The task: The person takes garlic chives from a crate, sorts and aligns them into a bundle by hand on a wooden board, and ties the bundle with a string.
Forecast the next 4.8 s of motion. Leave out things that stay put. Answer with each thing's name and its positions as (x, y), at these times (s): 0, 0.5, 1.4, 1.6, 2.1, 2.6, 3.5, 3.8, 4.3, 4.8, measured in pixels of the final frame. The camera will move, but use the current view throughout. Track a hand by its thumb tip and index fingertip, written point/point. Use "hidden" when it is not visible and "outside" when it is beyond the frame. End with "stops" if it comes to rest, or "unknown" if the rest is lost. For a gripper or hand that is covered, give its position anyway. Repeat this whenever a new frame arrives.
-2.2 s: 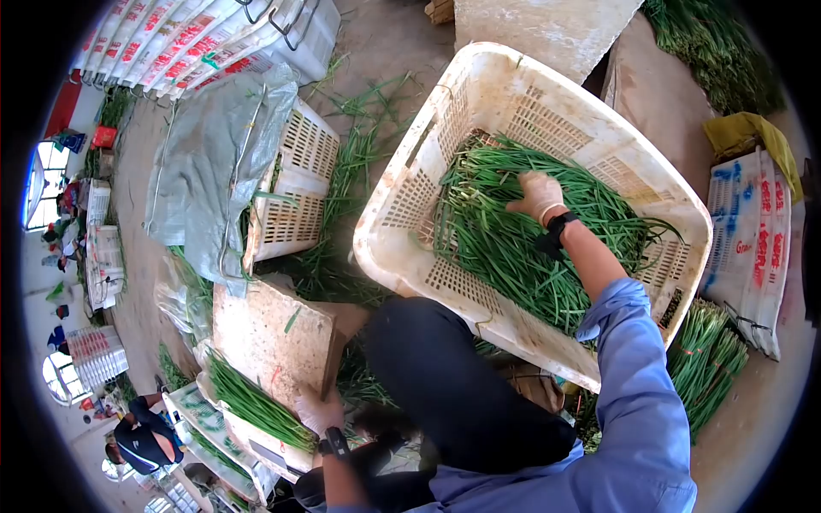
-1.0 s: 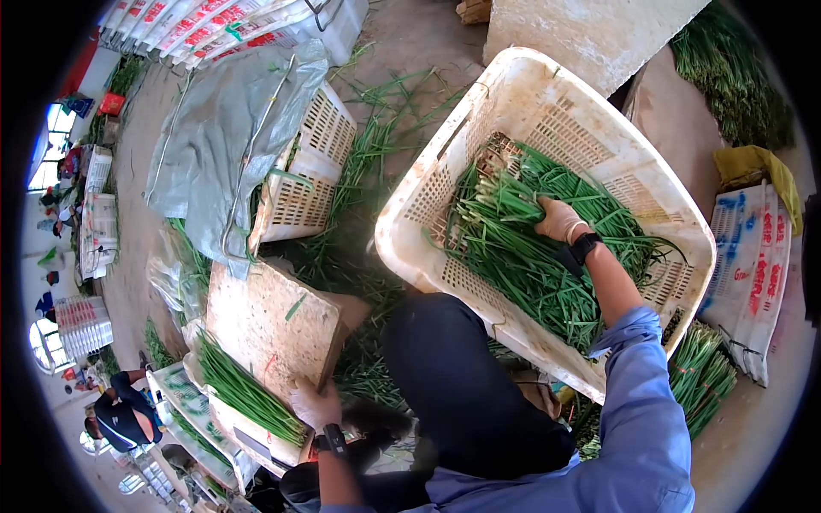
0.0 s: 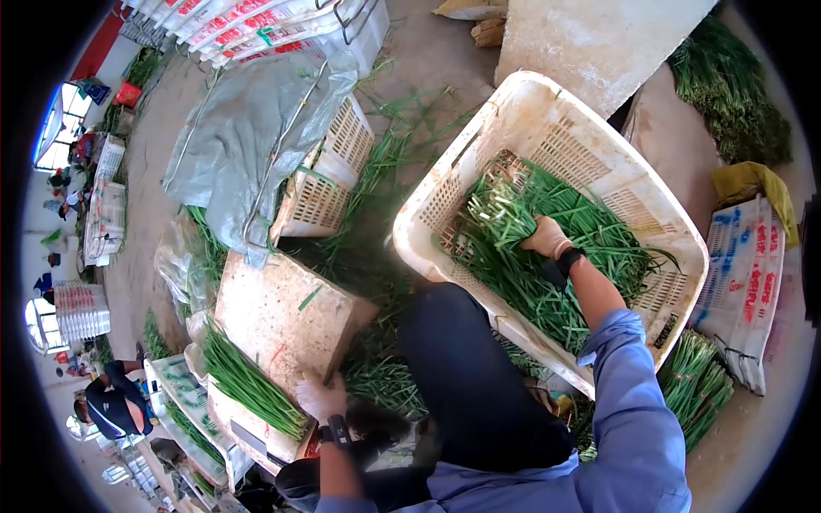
bunch of garlic chives: (516, 237) (565, 241) (561, 277) (558, 299) (569, 314) (554, 334) (628, 272) (674, 222) (266, 511) (285, 407)
left hand: (335, 374)/(313, 371) (310, 368)/(306, 370) (597, 308)/(562, 260) (580, 301)/(566, 278) (577, 329)/(573, 304) (568, 357)/(562, 338) (531, 380)/(499, 310) (488, 362)/(470, 310) (254, 493)/(293, 490) (317, 418)/(333, 391)
right hand: (522, 244)/(525, 228) (575, 261)/(570, 233) (548, 328)/(562, 293) (558, 360)/(569, 312) (569, 361)/(555, 287) (551, 400)/(548, 300) (679, 193)/(685, 141) (664, 140)/(666, 91) outside (367, 450)/(328, 449)

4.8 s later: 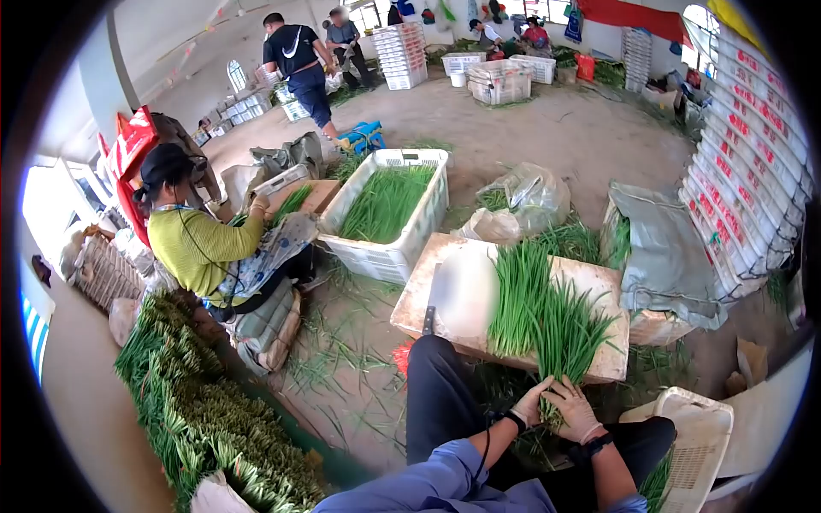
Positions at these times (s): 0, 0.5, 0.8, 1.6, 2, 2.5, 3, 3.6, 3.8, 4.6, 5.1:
bunch of garlic chives: (564, 349) (568, 352) (571, 357) (569, 359) (614, 293) (609, 295) (605, 293) (586, 341) (568, 357) (522, 368) (502, 358)
left hand: (550, 375)/(568, 382) (551, 378)/(568, 381) (561, 396)/(567, 392) (561, 382)/(560, 380) (599, 341)/(598, 315) (599, 333)/(602, 318) (601, 327)/(603, 311) (583, 335)/(584, 328) (562, 349)/(567, 346) (524, 362)/(541, 355) (498, 353)/(512, 331)
right hand: (552, 423)/(547, 392) (595, 399)/(597, 382) (573, 382)/(571, 381) (557, 392)/(560, 385) (601, 343)/(616, 316) (596, 331)/(598, 322) (602, 324)/(607, 310) (589, 338)/(587, 328) (573, 350)/(573, 343) (530, 397)/(544, 379) (516, 375)/(521, 368)

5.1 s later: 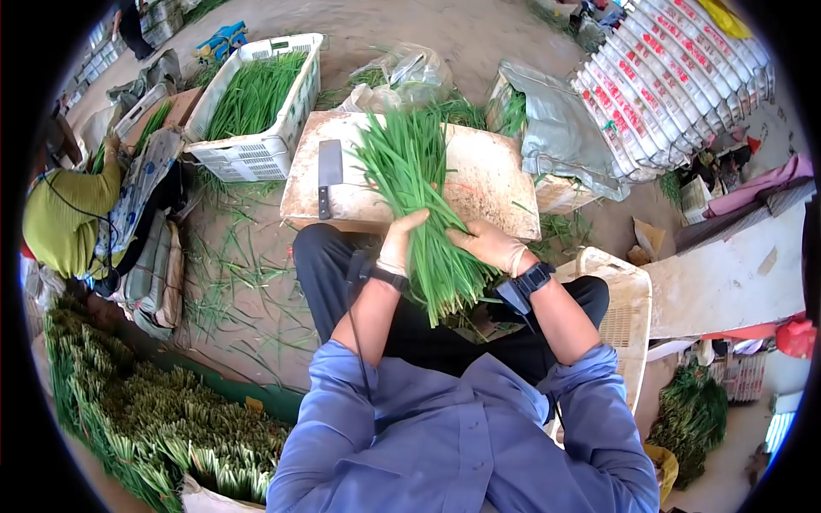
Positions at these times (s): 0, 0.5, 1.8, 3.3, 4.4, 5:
bunch of garlic chives: (428, 218) (393, 207) (388, 209) (383, 210) (431, 224) (419, 219)
left hand: (427, 210)/(433, 188) (394, 198)/(404, 195) (382, 195)/(392, 186) (379, 198)/(380, 177) (423, 211)/(451, 192) (420, 199)/(426, 186)
right hand: (449, 234)/(448, 229) (465, 278)/(458, 262) (448, 270)/(442, 279) (469, 266)/(465, 256) (449, 254)/(431, 250) (467, 278)/(462, 233)

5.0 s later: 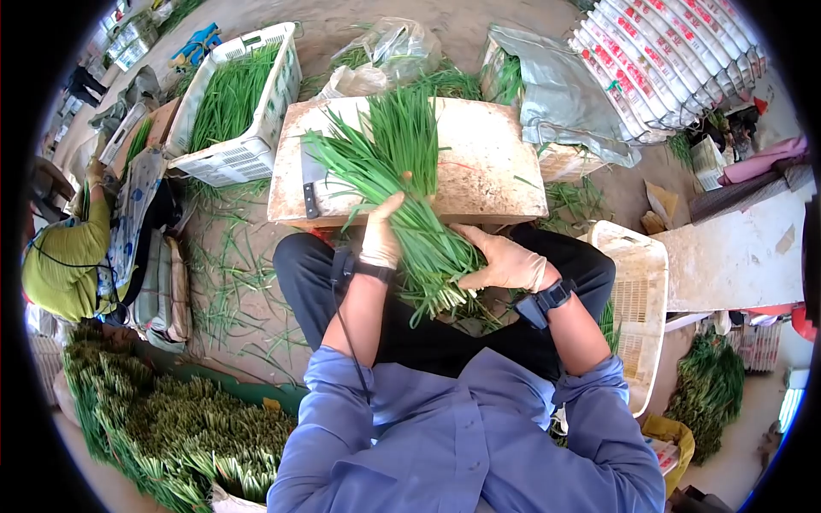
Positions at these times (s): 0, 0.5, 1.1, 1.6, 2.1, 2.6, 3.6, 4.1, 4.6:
bunch of garlic chives: (404, 215) (401, 206) (390, 204) (382, 208) (380, 204) (386, 209) (392, 204) stops
left hand: (403, 194)/(410, 176) (402, 198)/(414, 169) (392, 184)/(392, 166) (369, 185)/(375, 162) (369, 182)/(374, 162) (377, 191)/(390, 167) (379, 193)/(399, 168) (388, 189)/(390, 164) (383, 189)/(390, 167)
right hand: (462, 278)/(454, 226) (463, 266)/(454, 248) (449, 278)/(447, 272) (476, 252)/(484, 236) (460, 288)/(457, 277) (465, 259)/(452, 227) (445, 225)/(447, 222) (480, 225)/(475, 202) (480, 246)/(477, 237)

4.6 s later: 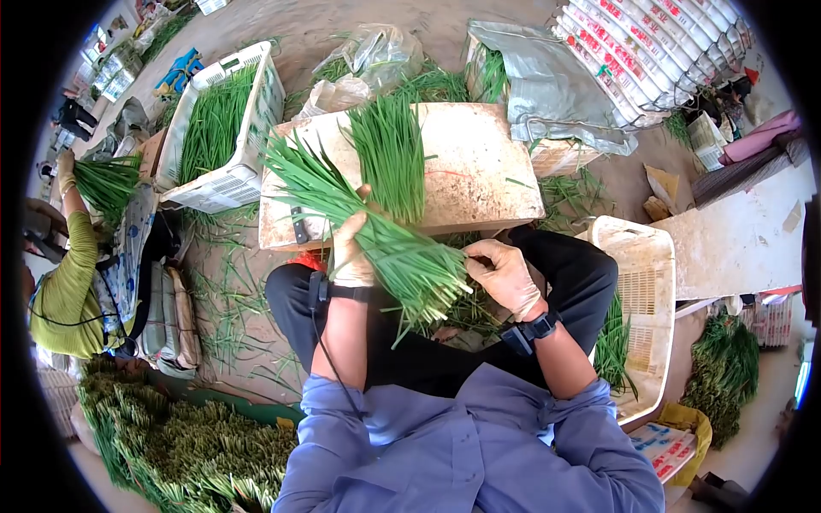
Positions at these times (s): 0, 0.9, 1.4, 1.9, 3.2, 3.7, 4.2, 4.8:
left hand: (361, 215)/(368, 188) (373, 232)/(374, 203) (353, 229)/(357, 198) (355, 206)/(357, 188) (378, 205)/(376, 192) (375, 204)/(376, 195) (372, 201)/(373, 191) (364, 204)/(365, 190)
right hand: (468, 264)/(465, 253) (476, 273)/(475, 266) (466, 258)/(457, 256) (482, 285)/(482, 270) (435, 264)/(436, 259) (427, 288)/(428, 283) (459, 251)/(465, 246) (448, 256)/(449, 250)

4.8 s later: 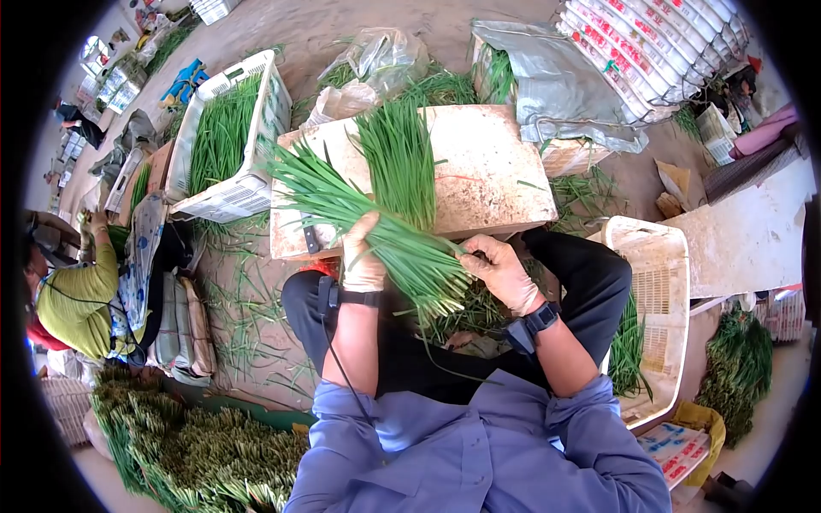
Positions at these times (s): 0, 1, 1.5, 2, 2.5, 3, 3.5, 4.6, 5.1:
bunch of garlic chives: (377, 228) (376, 231) (405, 240) (393, 237) (376, 234) (374, 231) (370, 231) (370, 231) (377, 230)
left hand: (374, 214)/(374, 200) (371, 211)/(376, 207) (389, 217)/(404, 192) (387, 215)/(392, 211) (366, 211)/(372, 210) (358, 210)/(365, 210) (356, 208)/(364, 207) (358, 206)/(365, 204) (370, 206)/(376, 206)
right hand: (461, 264)/(462, 258) (471, 268)/(479, 227) (428, 279)/(428, 251) (440, 251)/(449, 221) (460, 304)/(443, 289) (467, 307)/(449, 297) (474, 287)/(478, 286) (486, 283)/(487, 282) (461, 269)/(461, 249)

